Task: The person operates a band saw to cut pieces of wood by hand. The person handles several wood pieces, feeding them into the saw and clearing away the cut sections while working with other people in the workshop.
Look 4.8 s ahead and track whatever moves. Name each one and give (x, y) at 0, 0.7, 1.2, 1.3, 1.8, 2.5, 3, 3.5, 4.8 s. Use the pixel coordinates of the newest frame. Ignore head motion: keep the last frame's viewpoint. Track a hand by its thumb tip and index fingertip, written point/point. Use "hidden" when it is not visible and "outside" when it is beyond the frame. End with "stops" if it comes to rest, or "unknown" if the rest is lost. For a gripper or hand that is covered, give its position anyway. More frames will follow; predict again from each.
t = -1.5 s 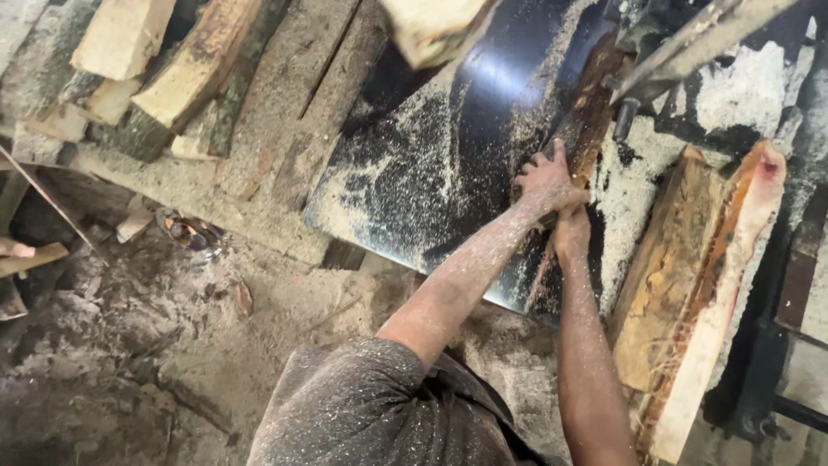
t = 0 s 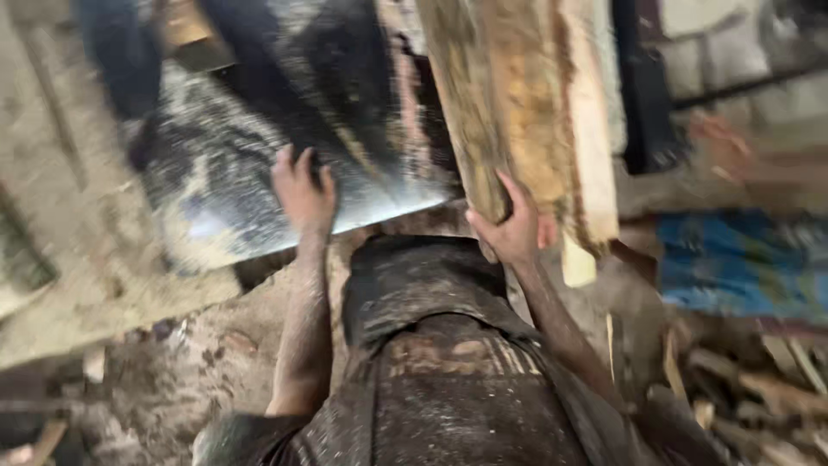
weathered brown wood slab: (463, 97) (531, 73) (538, 84) stops
left hand: (327, 169)/(305, 150) (339, 159)/(306, 136) (351, 181)/(345, 159) (324, 169)/(316, 153) (320, 170)/(316, 160) (336, 167)/(321, 152) (330, 171)/(315, 158) (346, 170)/(322, 154) outside
right hand: (473, 218)/(504, 175) (512, 160)/(548, 130) (454, 176)/(466, 148) (435, 190)/(452, 151) (417, 167)/(440, 111) (423, 152)/(440, 122) (423, 149)/(436, 124) (422, 125)/(436, 99) outside

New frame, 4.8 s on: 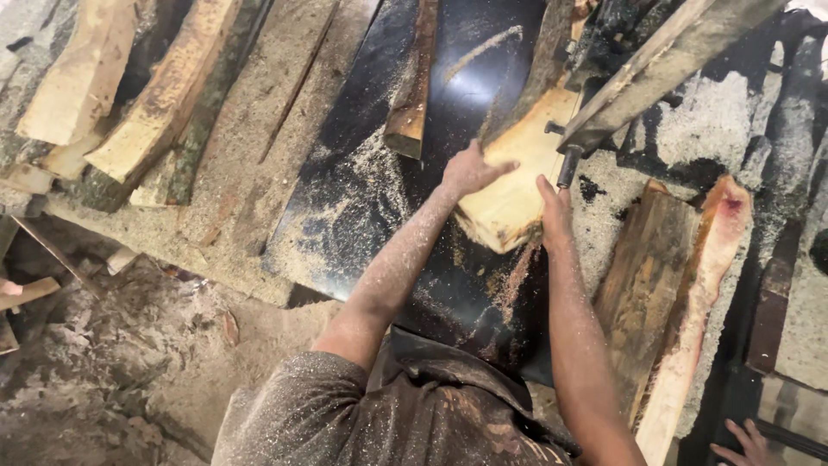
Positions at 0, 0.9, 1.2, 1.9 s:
curved pale log with bark: (520, 162) (536, 161) (536, 236) (491, 274)
straight pale wood offcut: hidden (557, 158) (542, 222) (504, 263)
left hand: (515, 164)/(475, 141) (510, 210)/(462, 186) (480, 289)/(437, 254) (450, 353)/(487, 330)
right hand: (541, 181)/(550, 177) (533, 207)/(540, 189) (502, 288)/(521, 267) (524, 366)/(532, 358)

